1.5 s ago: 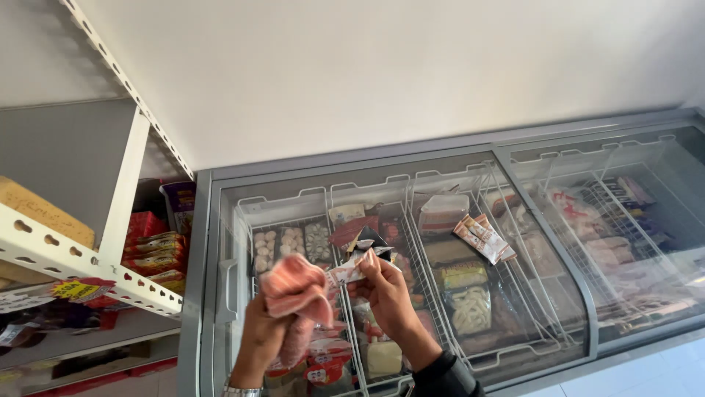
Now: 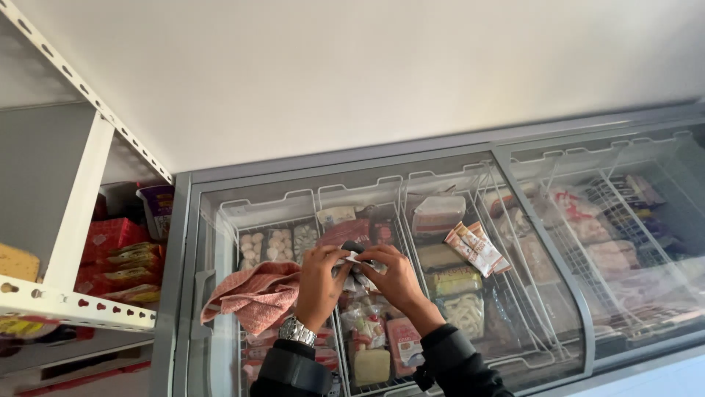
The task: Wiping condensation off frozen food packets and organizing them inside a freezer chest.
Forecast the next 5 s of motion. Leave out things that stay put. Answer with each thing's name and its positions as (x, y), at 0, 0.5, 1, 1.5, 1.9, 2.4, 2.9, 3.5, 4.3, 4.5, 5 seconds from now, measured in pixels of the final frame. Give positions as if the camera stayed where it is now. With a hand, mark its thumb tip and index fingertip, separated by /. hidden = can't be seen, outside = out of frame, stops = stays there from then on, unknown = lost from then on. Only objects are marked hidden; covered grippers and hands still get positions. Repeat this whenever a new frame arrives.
pink cloth: (256, 296) (256, 296) (256, 296) (256, 296) (256, 296) (264, 304) (278, 298) (278, 300) (332, 324) (331, 326) (315, 317)
white and orange sachet: (478, 249) (478, 249) (478, 249) (483, 242) (430, 244) (306, 296) (279, 287) (314, 305) (330, 276) (328, 276) (310, 279)
left hand: (347, 265)/(347, 253) (363, 266)/(359, 254) (469, 289)/(468, 268) (480, 279)/(478, 256) (369, 268)/(369, 258) (282, 317)/(263, 298) (283, 300)/(285, 278) (273, 290)/(269, 279) (320, 324)/(330, 312) (332, 330)/(333, 318) (321, 319)/(315, 303)
right hand: (361, 269)/(360, 258) (379, 269)/(377, 257) (485, 274)/(490, 258) (493, 246)/(490, 244) (449, 258)/(446, 255) (336, 298)/(331, 292) (308, 309)/(306, 289) (344, 315)/(340, 295) (335, 298)/(342, 275) (345, 291)/(342, 281) (334, 310)/(325, 284)

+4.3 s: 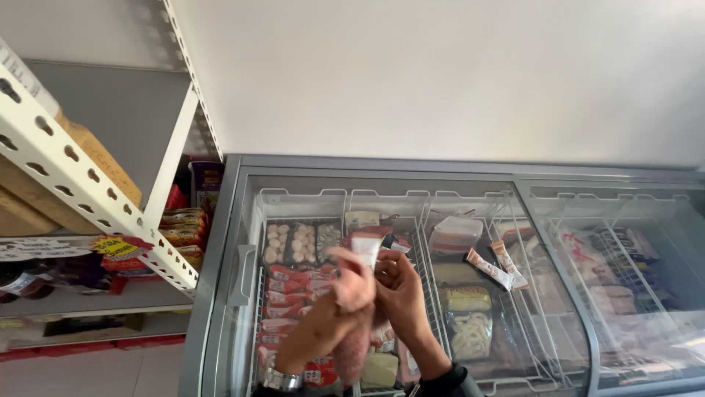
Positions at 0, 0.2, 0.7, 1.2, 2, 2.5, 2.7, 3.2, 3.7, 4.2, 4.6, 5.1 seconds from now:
pink cloth: (354, 305) (352, 308) (336, 299) (319, 310) (273, 295) stops
white and orange sachet: (366, 254) (361, 255) (343, 257) (327, 281) (365, 274) (387, 261) (385, 269) hidden hidden hidden hidden hidden
white and orange sachet: (489, 269) (489, 269) (489, 269) (489, 269) (489, 269) (489, 269) (489, 269) (489, 269) (489, 269) (480, 266) (447, 287) (344, 335)
left hand: (351, 297)/(358, 290) (361, 305)/(360, 296) (349, 295)/(343, 281) (325, 283)/(325, 272) (359, 280)/(345, 248) (386, 279)/(390, 266) (382, 279)/(388, 273) (410, 272)/(417, 253) (472, 308)/(476, 279) (439, 330)/(441, 313) (387, 341)/(388, 329) (279, 313)/(267, 296)
right hand: (367, 275)/(373, 257) (372, 274)/(369, 265) (361, 289)/(353, 266) (341, 314)/(336, 293) (371, 291)/(372, 272) (397, 283)/(395, 271) (396, 283)/(395, 274) (430, 292)/(427, 279) (482, 304)/(487, 283) (457, 291)/(464, 280) (433, 309)/(442, 314) (354, 344)/(355, 331)

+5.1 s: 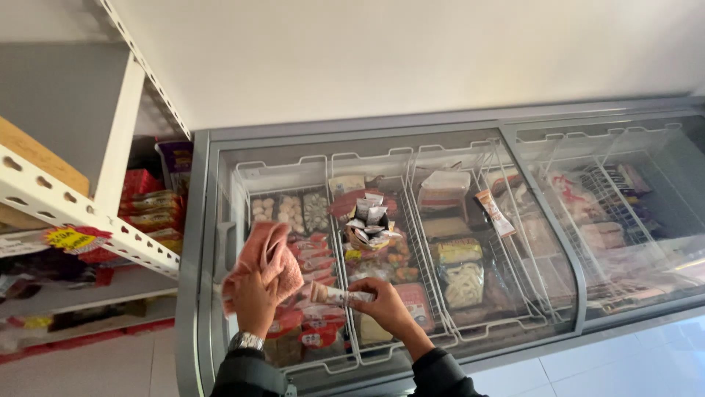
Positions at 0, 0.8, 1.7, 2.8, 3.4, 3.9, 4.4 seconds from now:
pink cloth: (264, 265) (278, 237) (346, 272) (284, 251) stops
white and orange sachet: (339, 296) (315, 273) (357, 240) (417, 212) (376, 228) hidden hidden
left hand: (275, 279)/(261, 263) (272, 232)/(274, 224) (355, 281)/(351, 264) (405, 222)/(397, 209) (358, 239)/(360, 223) (384, 252)/(385, 242) (420, 267)/(421, 258)
right hand: (352, 302)/(352, 290) (311, 278)/(310, 263) (365, 245)/(368, 227) (409, 233)/(405, 213) (375, 233)/(373, 225) (475, 253)/(470, 246) (501, 240)/(502, 233)

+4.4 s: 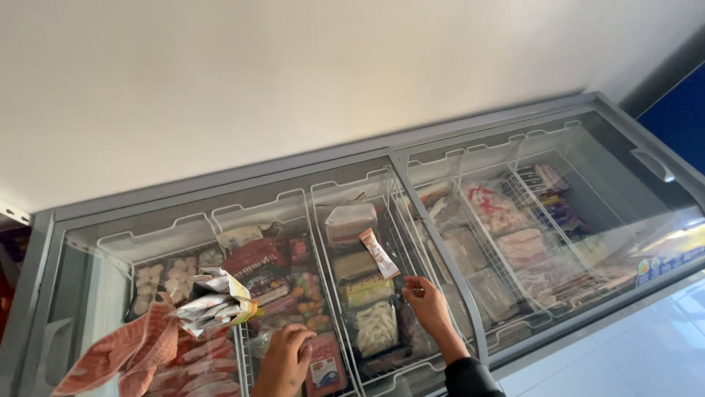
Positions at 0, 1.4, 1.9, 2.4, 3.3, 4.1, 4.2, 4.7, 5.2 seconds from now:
pink cloth: (123, 353) (137, 386) (145, 386) outside outside outside outside (173, 396) outside
white and orange sachet: (379, 253) (234, 385) (187, 396) outside outside (130, 373) (114, 366) (144, 343) (174, 365)
left hand: (310, 350)/(311, 337) outside/(135, 386) outside/(159, 396) outside/(126, 384) outside outside outside outside outside
right hand: (404, 291)/(405, 281) (245, 355)/(247, 349) (186, 375)/(194, 356) outside/(158, 380) outside outside/(167, 394) outside outside outside

